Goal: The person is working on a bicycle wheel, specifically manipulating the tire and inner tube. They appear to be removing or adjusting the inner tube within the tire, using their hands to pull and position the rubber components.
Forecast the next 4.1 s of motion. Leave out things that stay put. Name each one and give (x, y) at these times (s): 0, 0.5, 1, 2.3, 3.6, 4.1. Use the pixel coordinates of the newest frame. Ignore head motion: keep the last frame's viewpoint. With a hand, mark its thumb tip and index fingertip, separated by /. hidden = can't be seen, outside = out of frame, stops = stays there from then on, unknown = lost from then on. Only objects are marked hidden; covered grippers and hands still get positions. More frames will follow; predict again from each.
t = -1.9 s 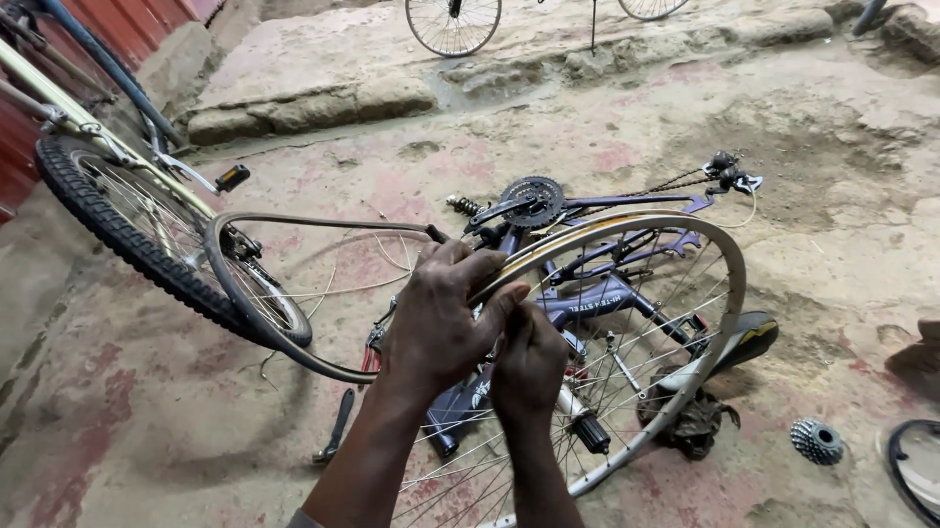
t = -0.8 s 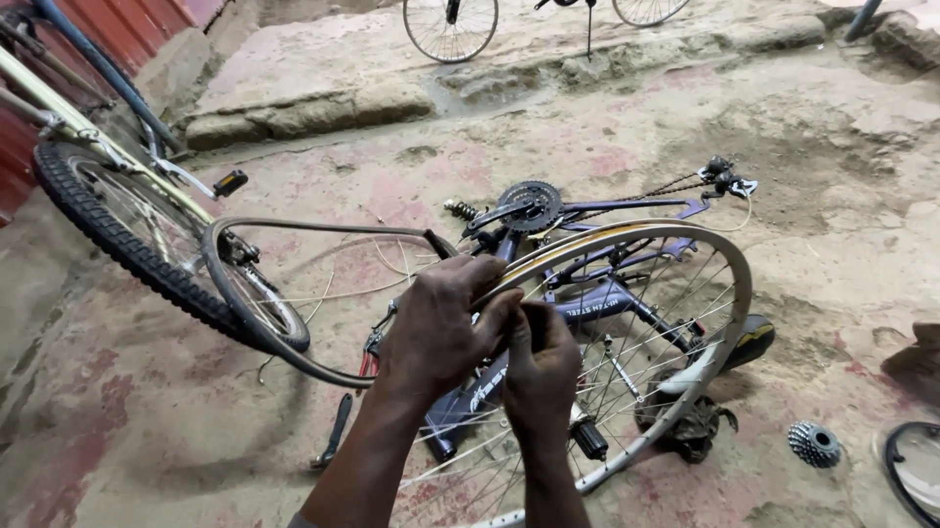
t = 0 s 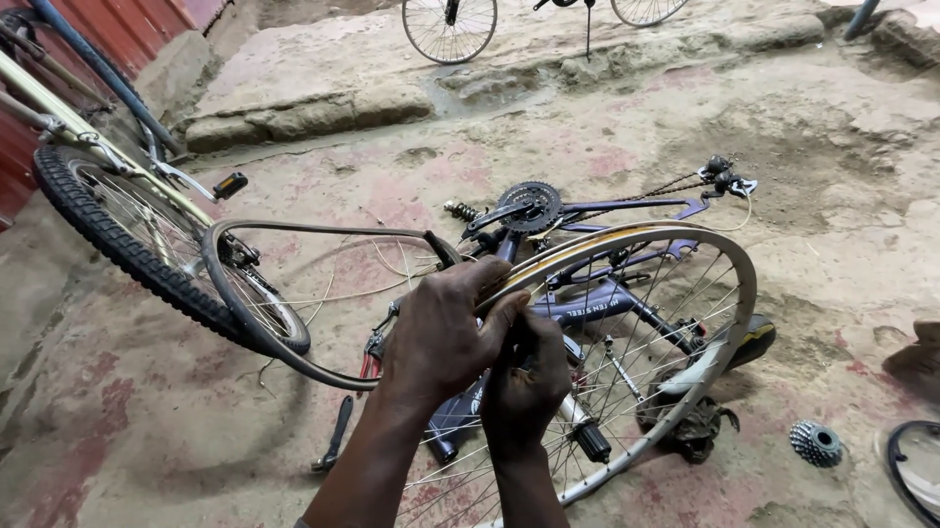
right hand: (505, 320)/(512, 315) (510, 310)/(506, 303) (518, 302)/(497, 348) (519, 309)/(491, 347) (522, 311)/(494, 330) (494, 330)/(521, 307)

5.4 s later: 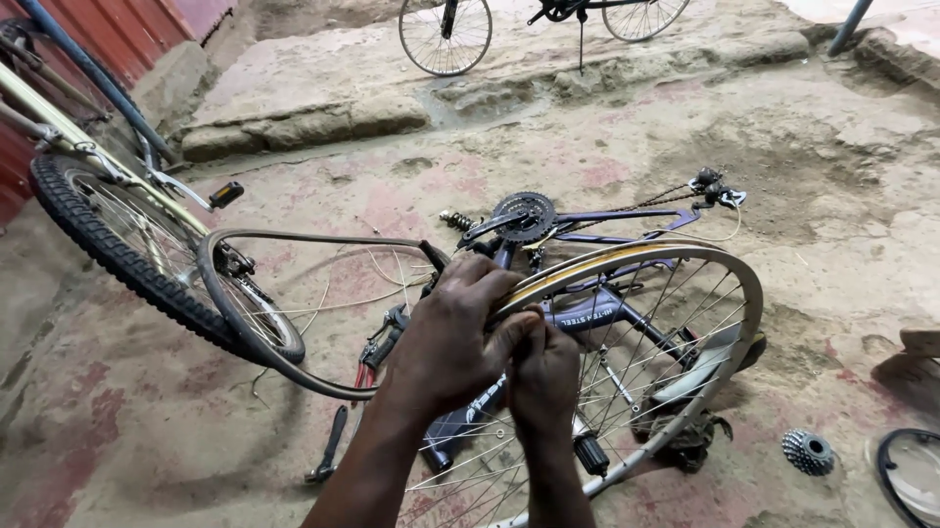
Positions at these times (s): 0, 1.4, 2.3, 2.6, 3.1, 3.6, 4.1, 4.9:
left hand: (528, 319)/(518, 288) (512, 311)/(499, 306) (532, 307)/(484, 316) (516, 319)/(506, 291) (518, 317)/(501, 301) (536, 307)/(504, 302) (520, 308)/(504, 297) (531, 309)/(499, 311)
right hand: (534, 316)/(502, 348) (500, 337)/(520, 317) (525, 321)/(496, 352) (525, 309)/(498, 357) (505, 338)/(511, 323) (520, 326)/(518, 317) (499, 339)/(518, 309) (524, 323)/(522, 319)

